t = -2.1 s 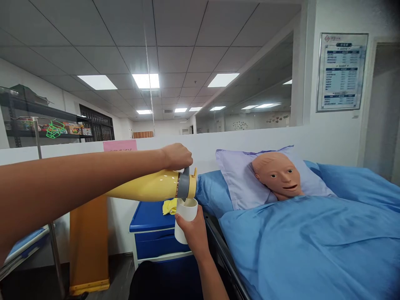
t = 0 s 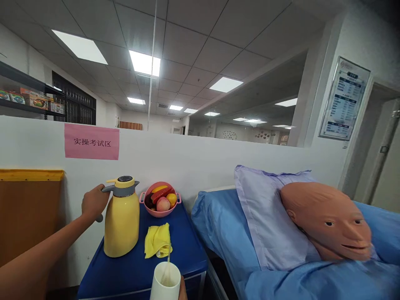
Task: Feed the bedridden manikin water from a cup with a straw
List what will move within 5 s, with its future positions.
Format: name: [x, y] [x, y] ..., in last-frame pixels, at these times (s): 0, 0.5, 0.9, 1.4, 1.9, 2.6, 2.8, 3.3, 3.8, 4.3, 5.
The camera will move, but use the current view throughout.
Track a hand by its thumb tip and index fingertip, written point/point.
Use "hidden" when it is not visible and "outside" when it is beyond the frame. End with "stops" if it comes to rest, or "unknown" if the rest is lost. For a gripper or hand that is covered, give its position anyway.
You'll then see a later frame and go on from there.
yellow cloth: [158, 241] [158, 241] [158, 241] [161, 236] [163, 247] [231, 265] [271, 260] [348, 280] [327, 273] [327, 272] [328, 277]
left hand: [107, 190]/[106, 196] [101, 274]/[98, 267] unknown

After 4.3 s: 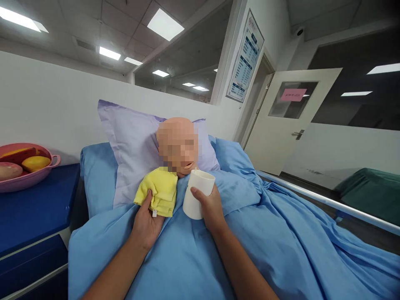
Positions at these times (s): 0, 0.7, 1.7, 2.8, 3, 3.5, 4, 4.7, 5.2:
white cup with straw: [198, 194] [196, 197] [190, 201] stops
right hand: [190, 187]/[196, 177] [189, 191]/[192, 179] [184, 194]/[187, 181] stops

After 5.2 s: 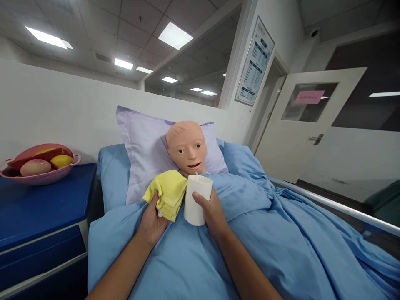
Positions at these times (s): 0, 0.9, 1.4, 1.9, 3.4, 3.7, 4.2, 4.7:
white cup with straw: [198, 200] [206, 200] [206, 199] [208, 198] [204, 201] [201, 201] [195, 202] [196, 200]
yellow cloth: [166, 193] [204, 158] [197, 170] [205, 162] [194, 173] [173, 174] [166, 190] [167, 192]
left hand: [160, 192]/[168, 185] [201, 173]/[211, 165] [197, 185]/[206, 177] [205, 176]/[216, 169] [195, 188]/[202, 183] [169, 175]/[171, 165] [163, 191]/[172, 184] [161, 191]/[172, 184]
right hand: [193, 191]/[195, 181] [207, 187]/[211, 181] [207, 186]/[210, 182] [210, 185]/[213, 182] [195, 195]/[208, 185] [192, 196]/[204, 185] [188, 196]/[196, 185] [191, 190]/[196, 183]

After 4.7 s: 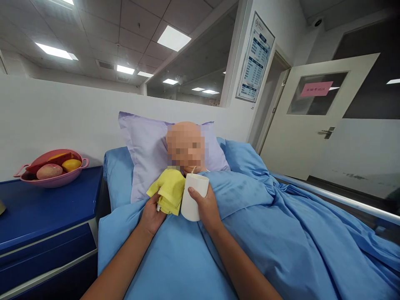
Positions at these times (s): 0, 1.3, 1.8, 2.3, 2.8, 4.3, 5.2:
right hand: [189, 187]/[194, 180] [198, 181]/[206, 173] [197, 183]/[206, 173] [196, 183]/[205, 175] [192, 186]/[203, 175] [199, 184]/[194, 178] [191, 182]/[189, 178]

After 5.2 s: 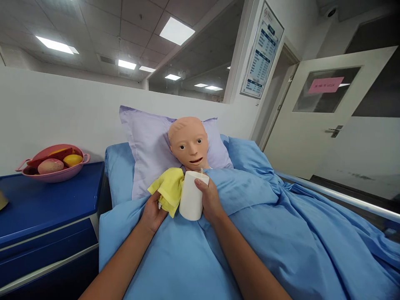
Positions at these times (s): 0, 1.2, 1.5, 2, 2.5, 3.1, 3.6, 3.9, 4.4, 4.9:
white cup with straw: [194, 195] [193, 196] [193, 196] [193, 196] [192, 197] [198, 202] [197, 205] [195, 206] stops
yellow cloth: [168, 189] [167, 189] [167, 189] [168, 189] [167, 187] [200, 156] [196, 163] [198, 163] [206, 158] [194, 167]
left hand: [165, 186]/[170, 180] [165, 186]/[170, 181] [165, 186]/[169, 180] [165, 186]/[169, 180] [164, 183]/[168, 177] [203, 170]/[211, 166] [199, 175]/[206, 170] [203, 176]/[206, 173] [204, 170]/[207, 170] [199, 183]/[202, 178]
right hand: [194, 179]/[192, 175] [195, 176]/[192, 174] [196, 177]/[192, 174] [195, 176]/[192, 174] [195, 179]/[194, 174] [207, 187]/[208, 181] [204, 188]/[205, 182] [205, 188]/[205, 183] [202, 189]/[203, 183] [198, 193]/[200, 184]

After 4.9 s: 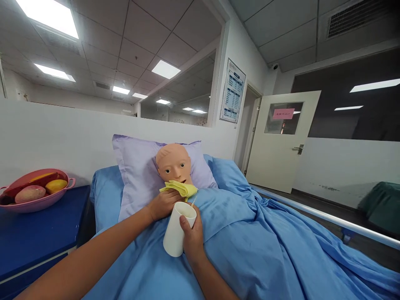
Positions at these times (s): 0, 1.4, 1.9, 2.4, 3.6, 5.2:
white cup with straw: [179, 229] hidden [115, 221] [45, 221] [53, 212] [48, 213]
yellow cloth: [179, 189] [87, 206] outside outside [12, 243] [6, 240]
left hand: [184, 204]/[187, 200] [76, 201]/[87, 194] outside outside outside/[0, 227] outside

